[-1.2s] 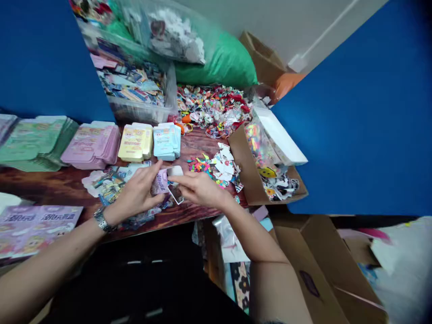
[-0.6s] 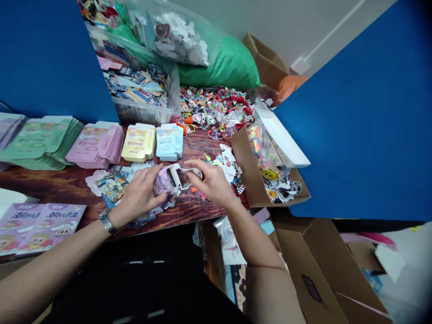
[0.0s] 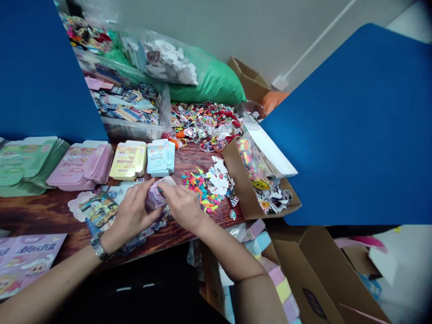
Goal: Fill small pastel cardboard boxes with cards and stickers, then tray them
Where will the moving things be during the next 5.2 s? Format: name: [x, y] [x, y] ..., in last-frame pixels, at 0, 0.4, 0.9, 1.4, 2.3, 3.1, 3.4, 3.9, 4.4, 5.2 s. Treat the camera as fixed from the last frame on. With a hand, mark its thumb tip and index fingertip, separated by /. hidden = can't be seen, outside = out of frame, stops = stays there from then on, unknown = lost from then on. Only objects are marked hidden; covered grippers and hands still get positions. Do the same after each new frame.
small purple cardboard box: [158, 193] [157, 183] [155, 181] [149, 177] [124, 204] [122, 214] [118, 222] [116, 221] [86, 248] [25, 255]
left hand: [161, 204]/[156, 179] [157, 198]/[151, 174] [156, 197]/[150, 173] [158, 189]/[147, 171] [147, 205]/[133, 177] [147, 211]/[134, 184] [146, 215]/[135, 194] [146, 214]/[127, 186] [114, 243]/[107, 211] [69, 248]/[60, 219]
right hand: [166, 195]/[155, 185] [185, 147]/[184, 143] [186, 145]/[186, 146] [176, 144]/[177, 143] [151, 182]/[145, 172] [152, 202]/[143, 197] [151, 205]/[139, 194] [148, 207]/[134, 201] [125, 212]/[119, 195] [130, 226]/[123, 206]

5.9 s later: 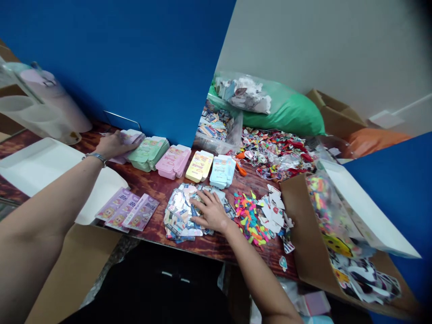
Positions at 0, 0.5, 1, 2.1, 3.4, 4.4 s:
small purple cardboard box: [139, 149] [148, 151] [195, 200] [199, 204] stops
right hand: [191, 219]/[190, 200] [186, 209]/[186, 189] [206, 194]/[201, 184] [193, 210]/[201, 189] [204, 210]/[196, 202] [200, 215]/[194, 204]

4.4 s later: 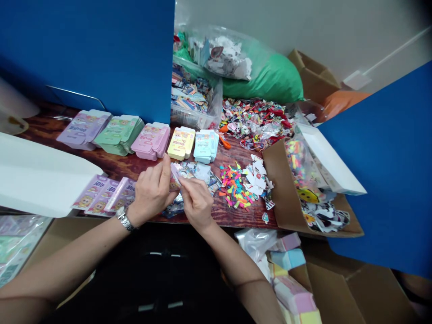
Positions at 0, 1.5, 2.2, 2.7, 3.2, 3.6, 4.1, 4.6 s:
small purple cardboard box: [175, 176] [185, 170] [171, 181] [169, 182] [167, 185] [167, 183] stops
glossy pale card: hidden hidden [201, 170] [210, 167] [182, 185] [186, 180] stops
right hand: [183, 187]/[176, 177] [201, 169]/[201, 165] [200, 177]/[208, 164] [222, 168]/[221, 168] [199, 197]/[190, 187] [205, 186]/[198, 176] [207, 186]/[200, 178] [203, 188]/[196, 179]

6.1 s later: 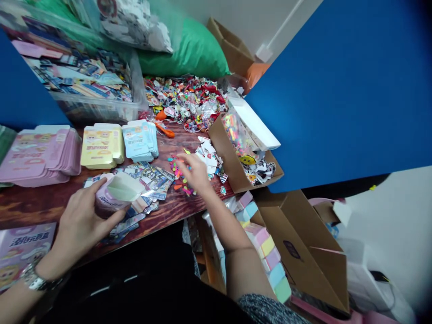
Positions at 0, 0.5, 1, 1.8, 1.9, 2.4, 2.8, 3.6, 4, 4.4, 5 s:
small purple cardboard box: [117, 194] [126, 194] [133, 190] [132, 193] [131, 193] [132, 192] [127, 183] [123, 176] [116, 190] [110, 192] [108, 193]
orange keychain with ring: [163, 126] [163, 126] [163, 126] [163, 126] [163, 126] [163, 126] [163, 126] [154, 133] [118, 168] [100, 183] [104, 182]
white-backed sticker: [209, 160] [208, 157] [195, 164] [138, 183] [135, 184] hidden hidden hidden hidden hidden hidden
left hand: [126, 204]/[109, 176] [134, 202]/[118, 177] [140, 201]/[126, 176] [141, 200]/[128, 175] [140, 200]/[127, 175] [139, 200]/[129, 177] [132, 193]/[118, 170] [133, 187]/[112, 165] [122, 199]/[104, 173] [119, 201]/[101, 178] [118, 201]/[101, 178]
right hand: [177, 165]/[176, 160] [204, 159]/[203, 157] [187, 171]/[187, 171] [134, 187]/[133, 180] [135, 186]/[133, 182] [139, 182]/[139, 165] [148, 155]/[143, 146] [157, 134]/[153, 131] [128, 172]/[115, 172] [110, 191]/[105, 188] [105, 205]/[90, 173]

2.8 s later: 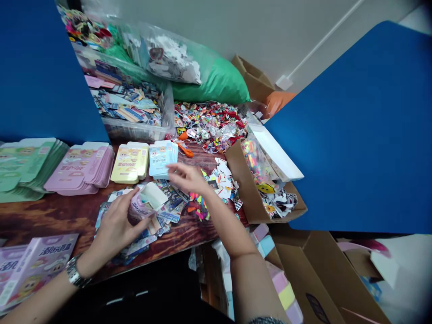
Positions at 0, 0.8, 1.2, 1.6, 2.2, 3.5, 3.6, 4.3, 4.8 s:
small purple cardboard box: [146, 202] [145, 195] [137, 209] [131, 211] [130, 213] [115, 222] [113, 221] [118, 225] [122, 227]
orange keychain with ring: [184, 147] [180, 159] [144, 190] [126, 204] [130, 203] [122, 210] [121, 209] hidden hidden
left hand: [150, 213]/[141, 188] [152, 206]/[137, 182] [141, 219]/[130, 191] [138, 221]/[127, 195] [137, 221]/[126, 196] [125, 229]/[113, 202] [125, 228]/[113, 201] [130, 231]/[118, 202] [128, 236]/[122, 215]
right hand: [169, 176]/[166, 165] [184, 161]/[180, 157] [152, 195]/[141, 194] [134, 214]/[130, 209] [127, 227]/[121, 193] [121, 211]/[129, 206] [121, 216]/[124, 210] [139, 220]/[128, 217] [137, 222]/[131, 209]

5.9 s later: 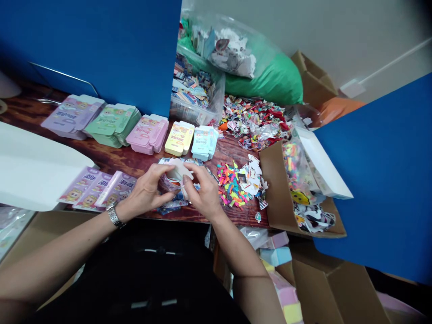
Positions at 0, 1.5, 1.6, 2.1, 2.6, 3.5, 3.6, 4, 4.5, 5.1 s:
small purple cardboard box: [174, 178] [133, 189] [122, 186] [97, 179] [97, 185] stops
small purple cardboard box: [70, 113] [70, 113] [70, 113] [70, 113] [79, 109] [156, 159] [156, 160] [162, 165] [166, 171] [165, 172]
left hand: [173, 188]/[174, 167] [143, 201]/[143, 173] [133, 199]/[134, 174] [113, 183]/[100, 159] [92, 107]/[78, 107] [160, 173]/[144, 144] [161, 173]/[146, 145] [164, 178]/[156, 149] [166, 181]/[165, 157] [171, 181]/[160, 148]
right hand: [185, 177]/[179, 165] [151, 188]/[142, 175] [142, 189]/[133, 178] [145, 198]/[140, 188] [147, 195]/[141, 186] [164, 170]/[164, 154] [164, 171]/[165, 155] [167, 175]/[166, 166] [176, 167]/[171, 161] [172, 181]/[164, 162]

